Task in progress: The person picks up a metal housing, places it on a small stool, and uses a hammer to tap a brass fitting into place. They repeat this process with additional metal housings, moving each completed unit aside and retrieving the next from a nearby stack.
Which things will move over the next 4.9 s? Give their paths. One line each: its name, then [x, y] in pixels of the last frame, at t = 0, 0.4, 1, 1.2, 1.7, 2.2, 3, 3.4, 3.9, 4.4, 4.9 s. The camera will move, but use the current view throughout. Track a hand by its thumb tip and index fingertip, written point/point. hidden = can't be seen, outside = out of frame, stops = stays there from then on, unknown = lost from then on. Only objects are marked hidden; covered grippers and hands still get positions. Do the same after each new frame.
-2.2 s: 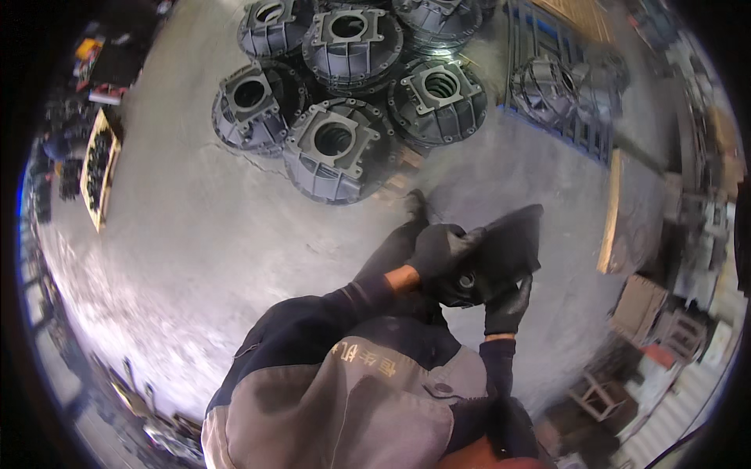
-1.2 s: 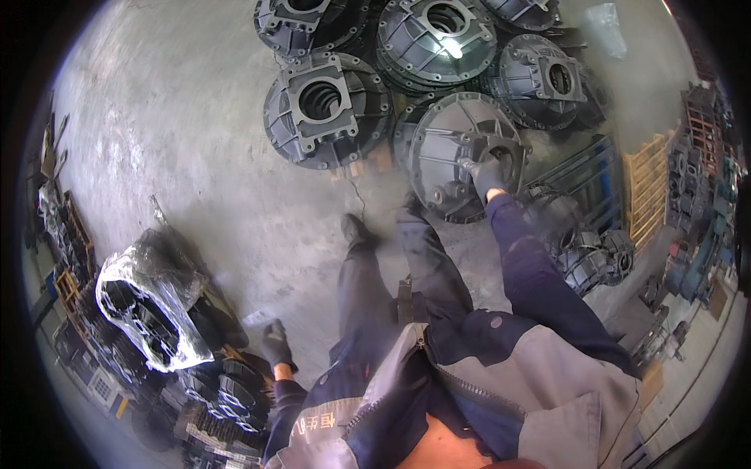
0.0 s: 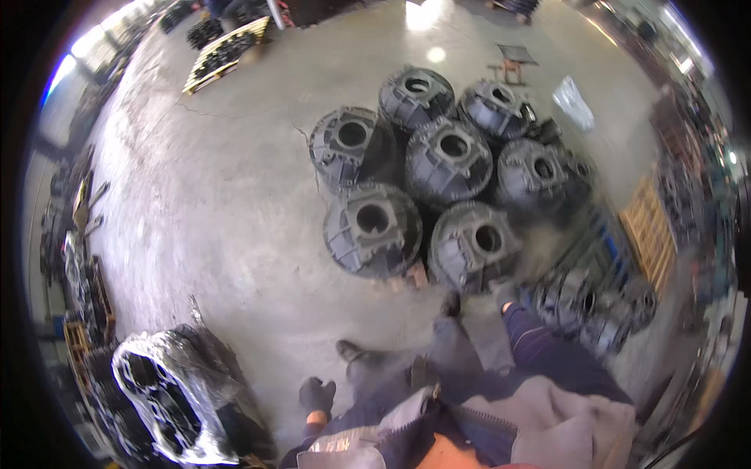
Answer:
left hand: [332, 384]/[319, 384] [246, 391]/[248, 393] [180, 334]/[179, 338] [185, 307]/[184, 312] [158, 160]/[154, 166] [207, 96]/[204, 100] [358, 0]/[354, 2] [401, 4]/[397, 4] [510, 8]/[508, 9] [519, 24]/[517, 22] [563, 61]/[561, 57]
right hand: [491, 282]/[498, 282] [424, 355]/[427, 354] [325, 261]/[332, 260] [298, 201]/[303, 202] [289, 178]/[289, 185] [340, 107]/[341, 111] [380, 86]/[378, 90] [460, 63]/[460, 62] [456, 66]/[453, 67] [529, 92]/[532, 98] [571, 154]/[568, 158]

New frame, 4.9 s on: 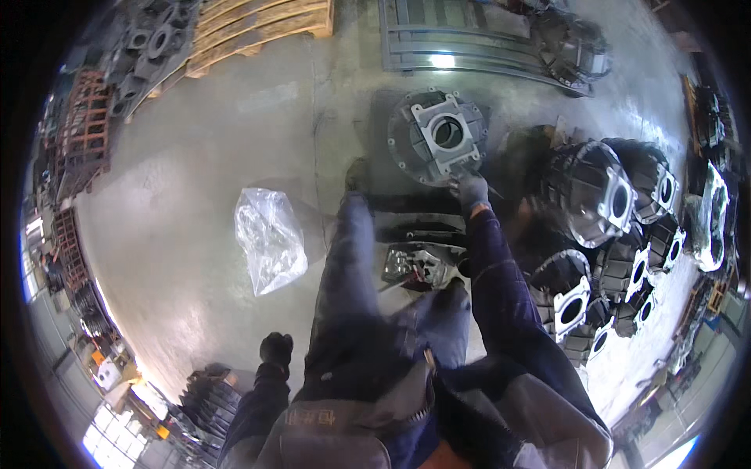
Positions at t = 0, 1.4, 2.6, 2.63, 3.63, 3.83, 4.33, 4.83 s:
gray metal bell housing: [438, 135] [459, 279] [428, 226] [428, 226] [433, 230] [426, 261] [422, 284] [422, 284]
small brass-lined bushing: hidden hidden hidden hidden hidden [450, 275] [439, 289] [447, 292]
left hand: [288, 338]/[283, 345] [455, 284]/[445, 290] [427, 211]/[422, 204] [426, 210]/[421, 203] [423, 213]/[415, 198] [427, 260]/[431, 252] [431, 285]/[438, 282] [437, 289]/[445, 286]
right hand: [460, 171]/[455, 168] [476, 289]/[465, 280] [439, 259]/[437, 255] [435, 263]/[435, 259] [430, 251]/[433, 249] [437, 277]/[441, 273] [432, 295]/[440, 289] [439, 298]/[450, 289]

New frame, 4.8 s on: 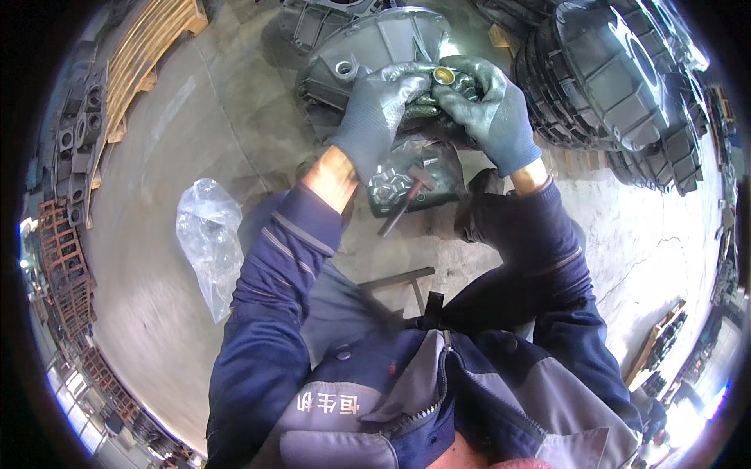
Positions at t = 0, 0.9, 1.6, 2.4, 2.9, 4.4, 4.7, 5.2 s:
gray metal bell housing: [381, 53] [381, 53] [381, 53] [381, 53] [381, 53] [360, 104] [361, 105] [368, 101]
small brass-lined bushing: [445, 76] [416, 81] [415, 74] [409, 74] [423, 75] [481, 133] stops
left hand: [422, 78]/[436, 74] [401, 71]/[419, 64] [400, 74]/[405, 58] [397, 79]/[398, 52] [401, 77]/[397, 52] [284, 39]/[278, 51] [286, 38]/[282, 49] [295, 36]/[293, 46]
right hand: [440, 95]/[447, 69] [410, 97]/[414, 72] [419, 90]/[422, 68] [420, 91]/[417, 61] [415, 89]/[417, 62] [480, 133]/[487, 131] stops

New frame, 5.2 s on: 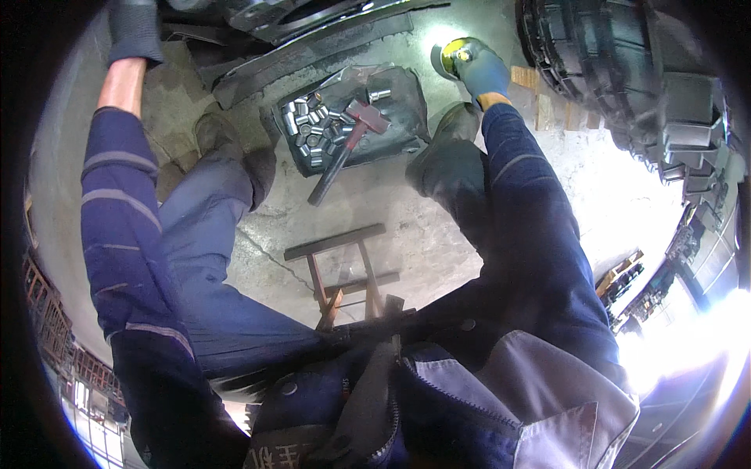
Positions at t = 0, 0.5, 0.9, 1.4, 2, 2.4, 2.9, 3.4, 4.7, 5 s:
gray metal bell housing: [282, 16] outside outside outside outside outside outside outside outside outside
red-handled hammer: [351, 141] [351, 141] [351, 141] [351, 141] [351, 141] [351, 141] [351, 141] [362, 138] hidden outside
small brass-lined bushing: [462, 55] outside outside outside outside outside outside stops
right hand: [460, 55]/[469, 50] outside outside outside outside outside [358, 118]/[367, 112] [336, 158]/[333, 164] [318, 2]/outside [316, 36]/[365, 11]

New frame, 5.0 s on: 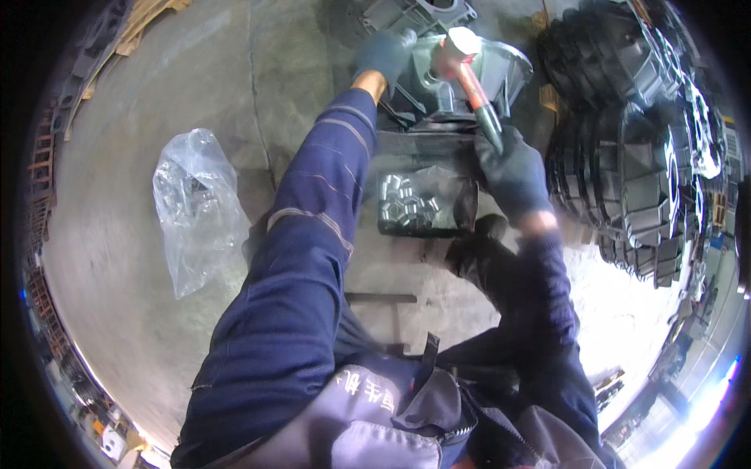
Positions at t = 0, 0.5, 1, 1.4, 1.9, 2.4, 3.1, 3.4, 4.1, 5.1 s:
gray metal bell housing: [458, 82] [456, 82] [427, 115] [446, 96] [456, 82] [460, 78] [450, 99] [445, 98] [458, 79] [458, 82]
red-handled hammer: [471, 82] [476, 93] [411, 219] [399, 224] [399, 224] [399, 224] [399, 224] [399, 224] [486, 177] [472, 93]
short steel driver plug: hidden hidden hidden hidden hidden [485, 127] [457, 96] [439, 79] stops
left hand: [414, 32]/[399, 43] [411, 31]/[401, 39] [394, 26]/[382, 35] [392, 24]/[380, 35] [401, 31]/[387, 46] [408, 31]/[396, 43] [414, 31]/[399, 37] [402, 25]/[392, 32] [417, 31]/[401, 43] [420, 33]/[404, 43]
right hand: [480, 143]/[495, 140] [479, 155]/[494, 155] [405, 237]/[401, 244] [426, 202]/[431, 194] [421, 197]/[429, 193] [477, 137]/[484, 126] [447, 139]/[463, 126] [378, 251]/[375, 247] [479, 216]/[474, 219] [498, 147]/[513, 144]

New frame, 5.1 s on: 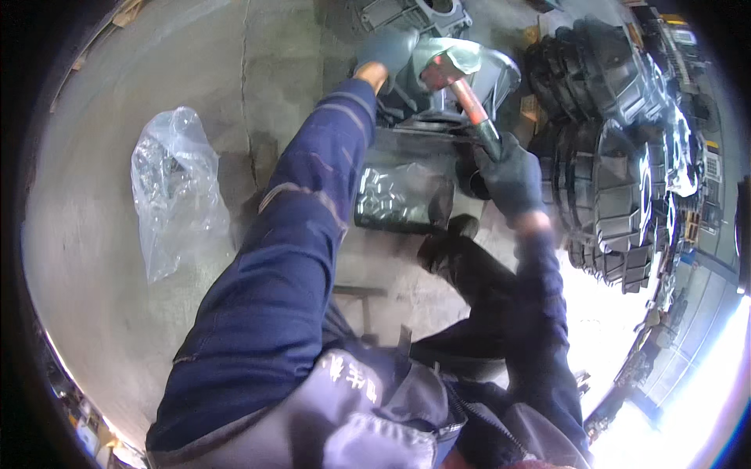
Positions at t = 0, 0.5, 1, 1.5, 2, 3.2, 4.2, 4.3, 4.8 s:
red-handled hammer: [465, 96] [473, 97] [477, 102] [470, 98] [514, 94] [492, 88] [471, 110] [492, 93] [468, 122]
right hand: [483, 148]/[497, 147] [488, 145]/[499, 142] [494, 139]/[504, 138] [489, 141]/[501, 134] [505, 126]/[515, 122] [515, 142]/[523, 136] [471, 153]/[477, 153] [503, 142]/[515, 142] [466, 175]/[471, 171]

